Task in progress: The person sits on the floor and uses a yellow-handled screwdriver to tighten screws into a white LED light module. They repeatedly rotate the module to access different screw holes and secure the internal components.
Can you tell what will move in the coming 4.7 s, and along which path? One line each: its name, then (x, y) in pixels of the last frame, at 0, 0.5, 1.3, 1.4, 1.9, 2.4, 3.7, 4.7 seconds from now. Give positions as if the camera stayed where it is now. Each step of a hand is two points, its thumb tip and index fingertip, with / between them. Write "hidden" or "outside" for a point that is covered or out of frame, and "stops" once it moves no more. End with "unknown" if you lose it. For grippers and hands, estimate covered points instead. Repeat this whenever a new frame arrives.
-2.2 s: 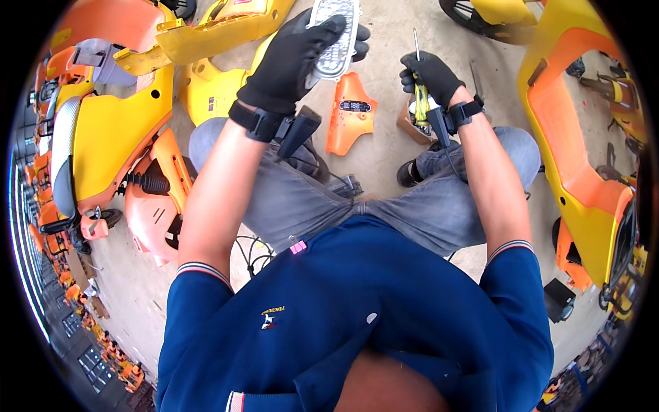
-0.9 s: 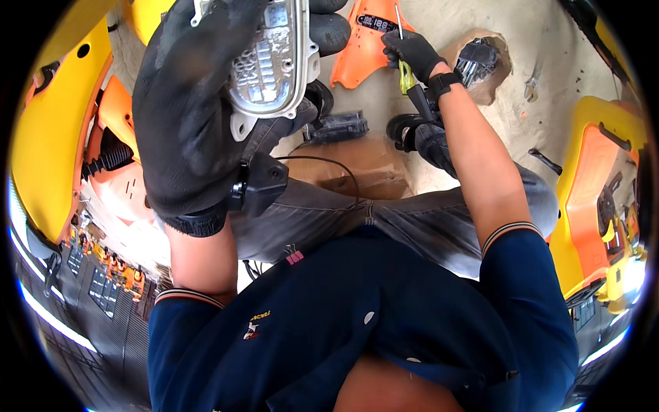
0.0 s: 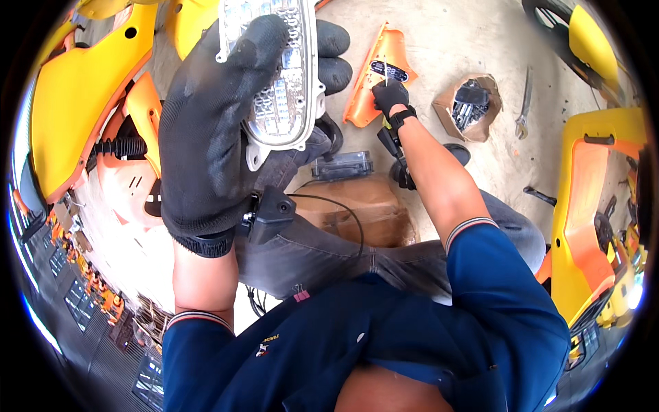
white LED light module: (273, 62) (237, 68) (366, 53) (407, 70) (459, 67) (440, 77) (430, 93) (452, 90)
yellow-handled screwdriver: (387, 101) (374, 95) (516, 70) (544, 111) (548, 133) (527, 128) (530, 133) (531, 135)
left hand: (250, 20)/(299, 10) (207, 49)/(245, 27) (375, 38)/(419, 8) (420, 56)/(458, 33) (484, 75)/(493, 46) (467, 72)/(468, 60) (451, 98)/(449, 68) (462, 128)/(462, 89)
right hand: (377, 87)/(379, 92) (369, 89)/(377, 89) (495, 24)/(469, 8) (527, 68)/(499, 43) (518, 108)/(513, 87) (496, 100)/(496, 88) (499, 108)/(493, 90) (499, 111)/(494, 92)

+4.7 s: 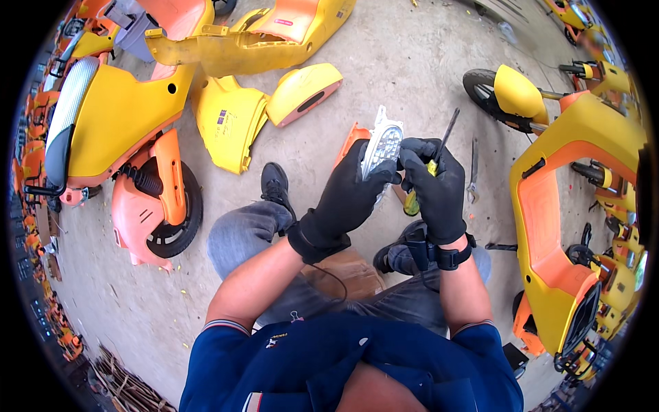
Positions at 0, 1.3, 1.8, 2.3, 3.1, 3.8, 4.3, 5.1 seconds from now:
white LED light module: (382, 152) (389, 154) (389, 155) (389, 156) (377, 160) (351, 136) (334, 118) (325, 122)
yellow-handled screwdriver: (432, 166) (434, 170) (432, 171) (433, 169) (432, 167) (420, 161) (449, 132) (439, 157)
left hand: (389, 172)/(389, 152) (390, 178)/(387, 147) (390, 179)/(387, 148) (394, 181)/(391, 157) (384, 159)/(392, 144) (357, 136)/(363, 125) (343, 134)/(346, 110) (338, 133)/(339, 115)
right hand: (408, 157)/(407, 149) (409, 158)/(406, 154) (409, 160)/(407, 160) (411, 159)/(410, 159) (433, 149)/(428, 134) (422, 160)/(417, 150) (451, 169)/(459, 139) (466, 193)/(473, 169)

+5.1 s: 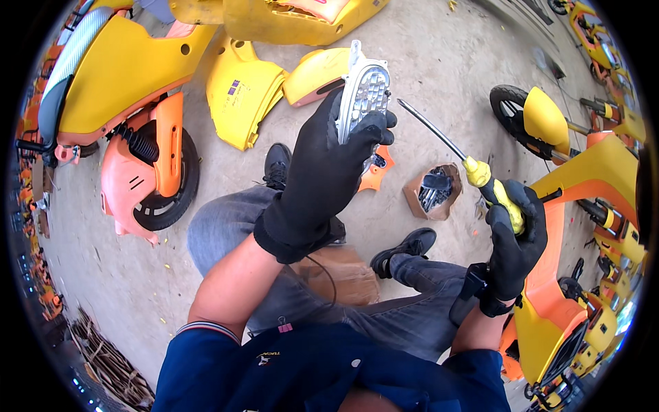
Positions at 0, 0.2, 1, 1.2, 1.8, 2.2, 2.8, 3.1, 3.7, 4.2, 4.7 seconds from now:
white LED light module: (364, 105) (368, 106) (370, 106) (372, 104) (363, 109) (353, 106) (347, 101) (359, 109) (360, 118) (357, 119) (352, 119)
yellow-handled screwdriver: (475, 170) (474, 171) (472, 169) (472, 169) (458, 165) (442, 161) (440, 160) (433, 173) (434, 178) (431, 182) (442, 173)
left hand: (380, 122)/(380, 101) (380, 128)/(383, 100) (382, 129)/(384, 103) (379, 130)/(380, 103) (367, 132)/(367, 103) (363, 131)/(359, 102) (360, 123)/(354, 94) (363, 130)/(359, 103) (365, 139)/(362, 117) (365, 143)/(360, 122) (367, 138)/(354, 128)
right hand: (496, 214)/(508, 190) (495, 214)/(508, 190) (494, 210)/(505, 189) (494, 210)/(505, 189) (481, 208)/(496, 185) (471, 196)/(477, 175) (465, 195)/(476, 180) (444, 206)/(461, 188) (449, 207)/(460, 190) (445, 209)/(457, 188) (475, 199)/(484, 178)

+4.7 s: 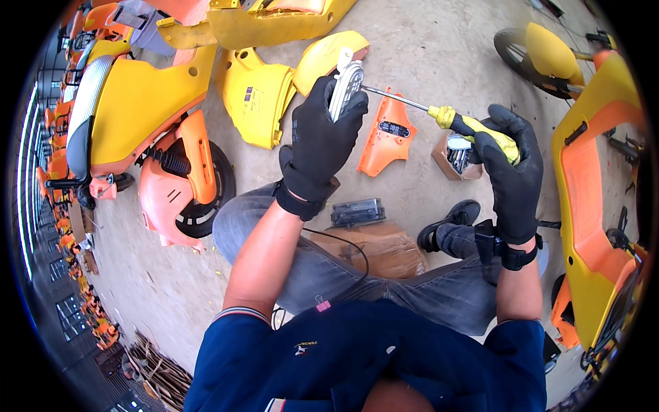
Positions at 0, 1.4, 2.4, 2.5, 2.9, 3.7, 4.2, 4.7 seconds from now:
white LED light module: (346, 88) (338, 92) (357, 102) (351, 100) (339, 92) stops
yellow-handled screwdriver: (444, 116) (431, 122) (449, 123) (444, 122) (435, 129) (433, 124) (434, 122) (428, 123)
left hand: (363, 101)/(351, 96) (356, 103)/(345, 97) (372, 116)/(356, 108) (367, 113)/(353, 106) (358, 102)/(343, 97) (354, 98)/(340, 93) (358, 104)/(345, 100) (354, 102)/(342, 98)
right hand: (483, 134)/(489, 112) (470, 158)/(481, 135) (492, 140)/(507, 116) (485, 147)/(500, 119) (477, 151)/(472, 140) (468, 158)/(489, 133) (486, 156)/(491, 131) (467, 168)/(476, 144)

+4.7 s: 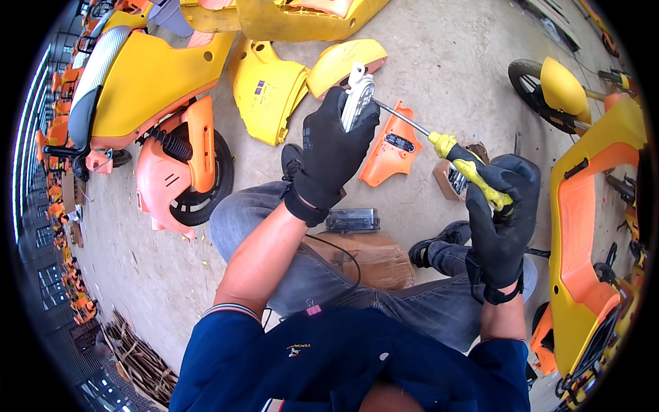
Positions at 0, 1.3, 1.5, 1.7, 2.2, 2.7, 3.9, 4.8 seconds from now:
white LED light module: (357, 100) (359, 100) (359, 100) (356, 96) (378, 106) (390, 102) (363, 102) (355, 102)
yellow-handled screwdriver: (444, 144) (444, 147) (444, 151) (441, 144) (446, 156) (450, 156) (438, 157) (437, 158)
left hand: (373, 112)/(361, 106) (373, 113)/(361, 108) (376, 114)/(362, 109) (375, 113)/(360, 104) (381, 126)/(375, 103) (390, 125)/(380, 98) (376, 116)/(368, 102) (371, 114)/(362, 103)
right hand: (475, 191)/(487, 170) (471, 181)/(482, 164) (466, 185)/(475, 172) (468, 179)/(481, 161) (461, 185)/(471, 170) (469, 170)/(468, 164) (449, 182)/(458, 162) (447, 184)/(459, 161)

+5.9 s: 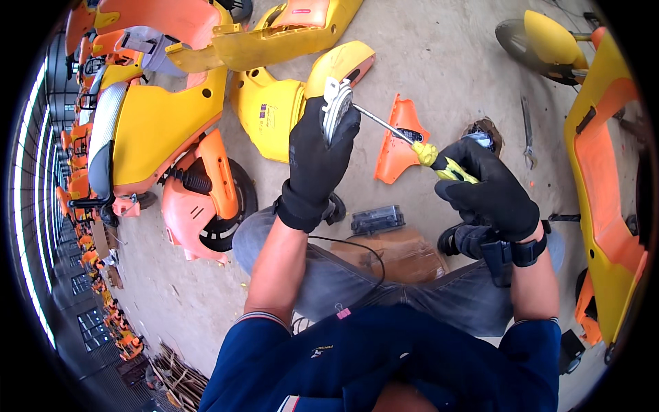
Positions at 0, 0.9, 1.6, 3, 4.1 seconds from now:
left hand: (354, 120)/(342, 102) (354, 118)/(339, 107) (358, 121)/(342, 110) (348, 113)/(339, 89) (354, 125)/(341, 111)
right hand: (442, 184)/(442, 167) (441, 174)/(445, 156) (442, 178)/(442, 164) (442, 165)/(445, 151) (443, 165)/(441, 150)

